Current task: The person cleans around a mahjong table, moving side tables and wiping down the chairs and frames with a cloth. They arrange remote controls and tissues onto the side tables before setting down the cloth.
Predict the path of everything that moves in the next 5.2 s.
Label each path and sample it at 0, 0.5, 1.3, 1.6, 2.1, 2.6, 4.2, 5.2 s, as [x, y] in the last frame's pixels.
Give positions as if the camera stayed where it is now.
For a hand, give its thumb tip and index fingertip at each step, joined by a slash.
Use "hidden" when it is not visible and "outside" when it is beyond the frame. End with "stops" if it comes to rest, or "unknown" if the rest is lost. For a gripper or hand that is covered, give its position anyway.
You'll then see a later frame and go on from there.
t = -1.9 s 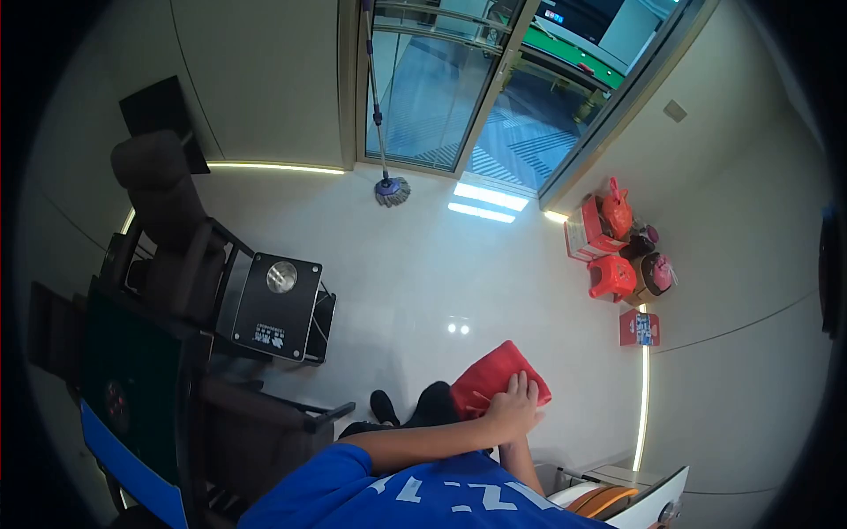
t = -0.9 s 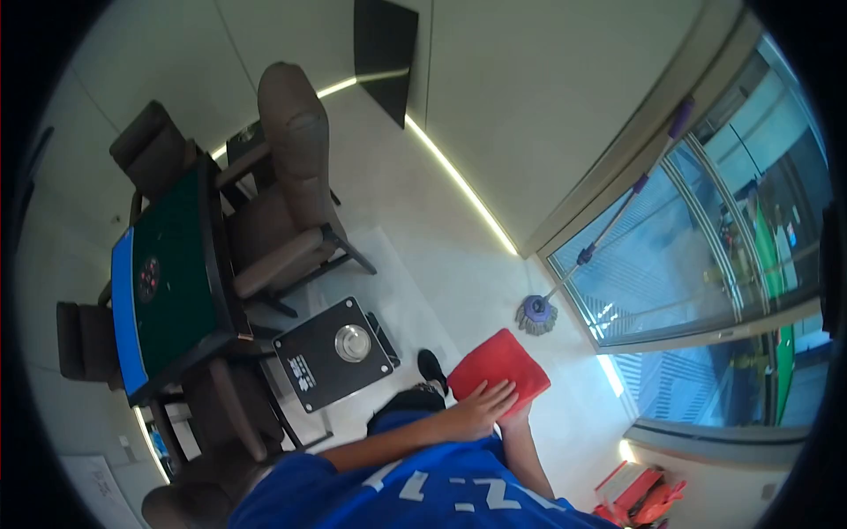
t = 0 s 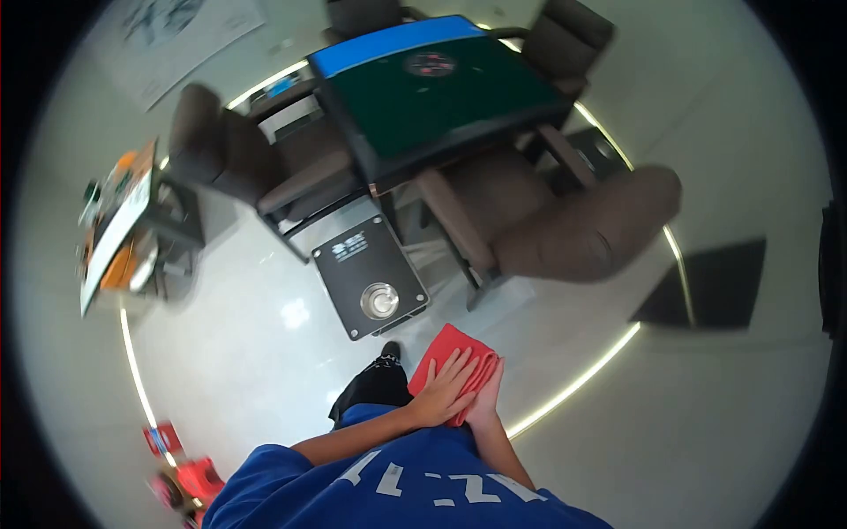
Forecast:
red cloth: [453, 368] [455, 311] [443, 241] [445, 240] [442, 239] [439, 236] [411, 248] [406, 261]
black side table with steel ashtray: [369, 276] [369, 276] [366, 269] [332, 294] [295, 317] stops
left hand: [474, 397]/[477, 360] [359, 308]/[357, 303] [320, 279]/[336, 287] [292, 309]/[305, 313] [299, 346]/[303, 336] [382, 298]/[388, 296] [421, 240]/[418, 232] unknown
right hand: [503, 361]/[472, 347] [463, 299]/[463, 292] [437, 223]/[439, 225] [440, 225]/[442, 227] [437, 224]/[438, 225] [435, 222]/[436, 224] [419, 236]/[411, 230] [422, 255]/[412, 251]

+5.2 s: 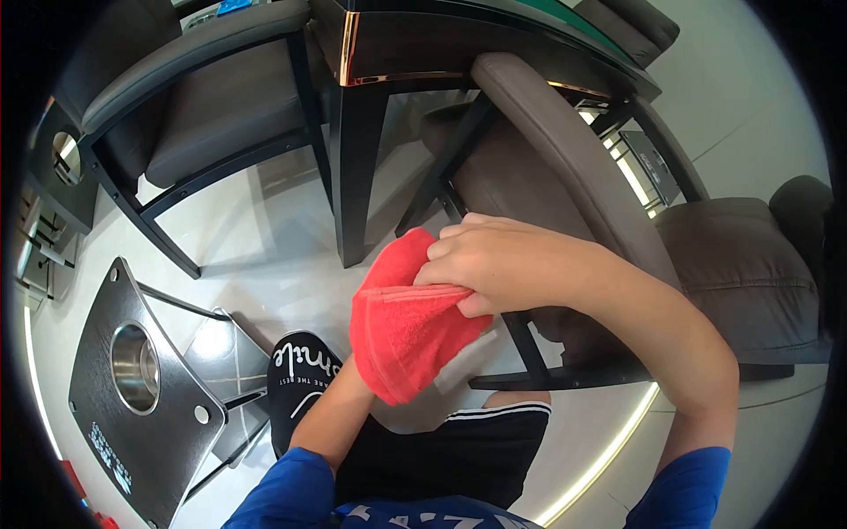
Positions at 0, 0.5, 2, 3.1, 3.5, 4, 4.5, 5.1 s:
red cloth: [408, 321] [406, 289] [416, 162] [425, 209] [426, 233] [439, 244] [452, 256] [519, 384]
right hand: [470, 304]/[432, 285] [479, 277]/[432, 271] [470, 215]/[445, 196] [536, 126]/[555, 93] [547, 136]/[557, 108] [546, 133]/[558, 106] [542, 114]/[550, 81] [585, 219]/[601, 152]

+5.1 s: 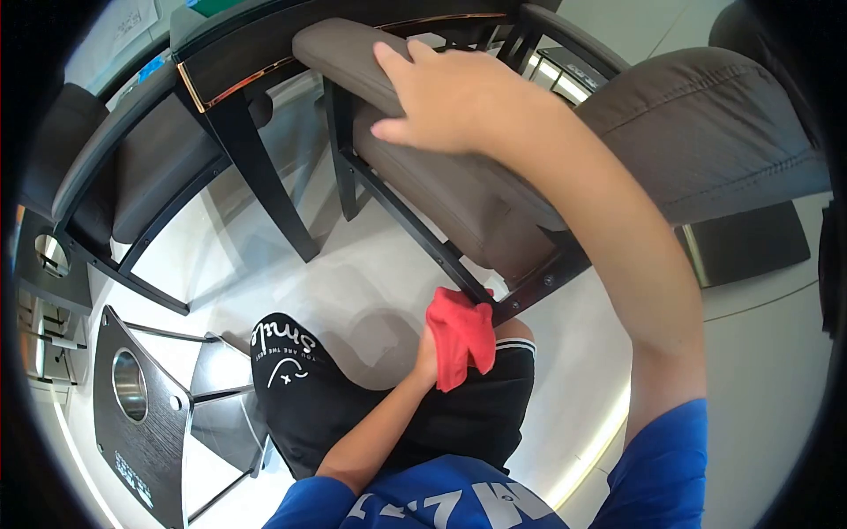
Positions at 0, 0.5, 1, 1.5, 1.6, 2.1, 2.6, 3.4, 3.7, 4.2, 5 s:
red cloth: [459, 335] [542, 283] [456, 328] [461, 346] [461, 345] [472, 332] [398, 225] [398, 330] [321, 365] [337, 393] [327, 374]
left hand: [456, 317]/[462, 301] [572, 307]/[552, 251] [488, 347]/[470, 323] [481, 347]/[464, 320] [481, 344]/[468, 323] [472, 320]/[462, 303] [372, 196]/[382, 190] [388, 318]/[397, 306] [312, 361]/[321, 335] [307, 440]/[314, 413] [160, 371]/[158, 382]
right hand: [387, 124]/[397, 51] [435, 131]/[448, 74] [403, 126]/[445, 84] [362, 92]/[413, 48] [365, 85]/[412, 44] [378, 89]/[422, 46] [376, 89]/[428, 51] [380, 210]/[408, 128] [372, 341]/[364, 323] [334, 402]/[329, 364] [306, 378]/[293, 349]

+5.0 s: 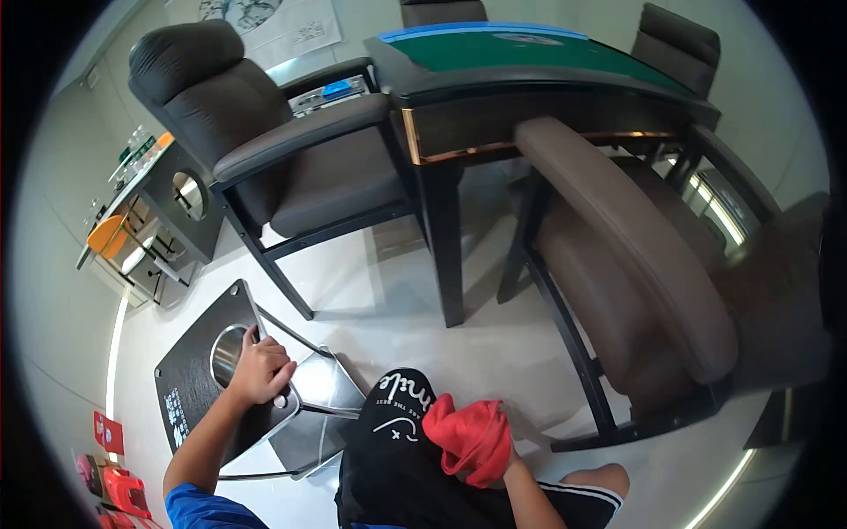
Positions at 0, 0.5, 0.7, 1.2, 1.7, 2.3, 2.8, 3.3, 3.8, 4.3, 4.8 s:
red cloth: [468, 438] [473, 462] [486, 470] [573, 201] [581, 246] [574, 240] [573, 244] [575, 253] [579, 258] [582, 266] [578, 255]
black side table with steel ashtray: [220, 381] [220, 381] [220, 381] [220, 381] [215, 374] [222, 382] [272, 387] [307, 385] [378, 433] [354, 435] [377, 418]
left hand: [291, 368]/[281, 374] [285, 357]/[277, 362] [282, 349]/[275, 355] [260, 404]/[235, 375] [262, 428]/[249, 362] [286, 341]/[269, 353] [376, 408]/[345, 385] [417, 423]/[391, 401] [474, 517]/[463, 489] [317, 439]/[321, 438] [299, 334]/[282, 365]
right hand: [448, 434]/[445, 406] [451, 470]/[445, 448] [495, 461]/[496, 440] [585, 146]/[562, 172] [593, 194]/[598, 228] [588, 194]/[597, 228] [586, 197]/[597, 233] [580, 200]/[591, 238] [576, 181]/[587, 228] [585, 190]/[592, 235] [584, 188]/[593, 231]

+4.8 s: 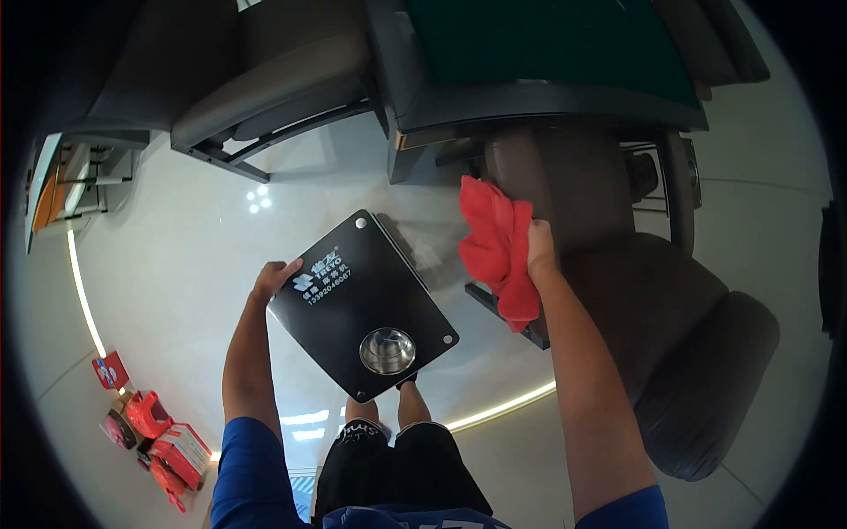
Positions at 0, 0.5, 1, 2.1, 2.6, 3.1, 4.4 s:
red cloth: [498, 251] [496, 251] [497, 250] [598, 490] [665, 437] [718, 366] [709, 191]
black side table with steel ashtray: [361, 305] [355, 260] [359, 257] [542, 254] stops
left hand: [300, 261]/[287, 280] [315, 193]/[296, 206] [313, 199]/[304, 184] [750, 406]/[765, 374] [780, 340]/[775, 331] [753, 289]/[744, 287] [679, 165]/[666, 172]
right hand: [521, 209]/[516, 229] [517, 213]/[513, 233] [520, 211]/[516, 230] [611, 479]/[601, 473] [672, 430]/[671, 420] [722, 355]/[721, 346] [706, 180]/[696, 176]

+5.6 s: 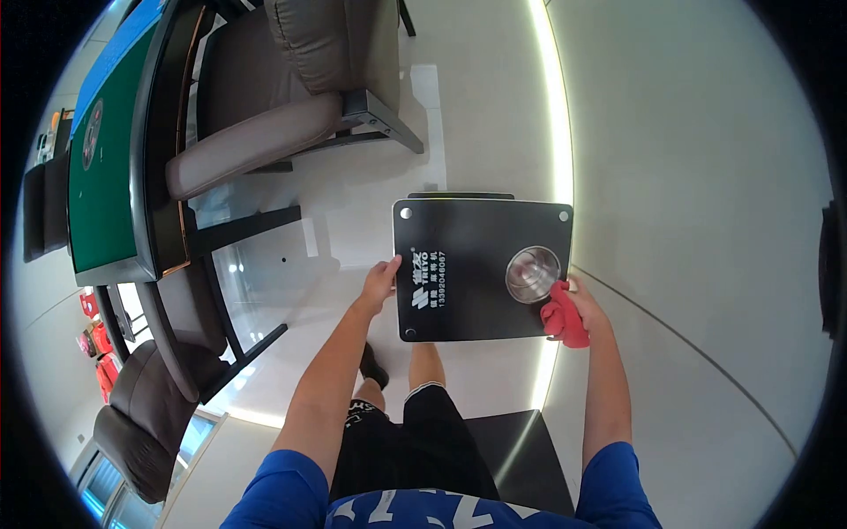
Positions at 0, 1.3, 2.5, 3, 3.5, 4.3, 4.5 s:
red cloth: [564, 316] [248, 404] [243, 244] [230, 234] [245, 232] [250, 228] [221, 247]
black side table with steel ashtray: [482, 270] [459, 257] stops
left hand: [398, 256]/[398, 269] [275, 436]/[254, 424] [217, 399]/[211, 397] [192, 390]/[174, 391] [187, 393]/[174, 389] [185, 381]/[171, 377] [185, 380]/[171, 376]
right hand: [560, 290]/[566, 277] [240, 395]/[235, 380] [252, 249]/[248, 235] [226, 241]/[223, 231] [239, 234]/[237, 226] [244, 230]/[242, 220] [219, 248]/[212, 239]

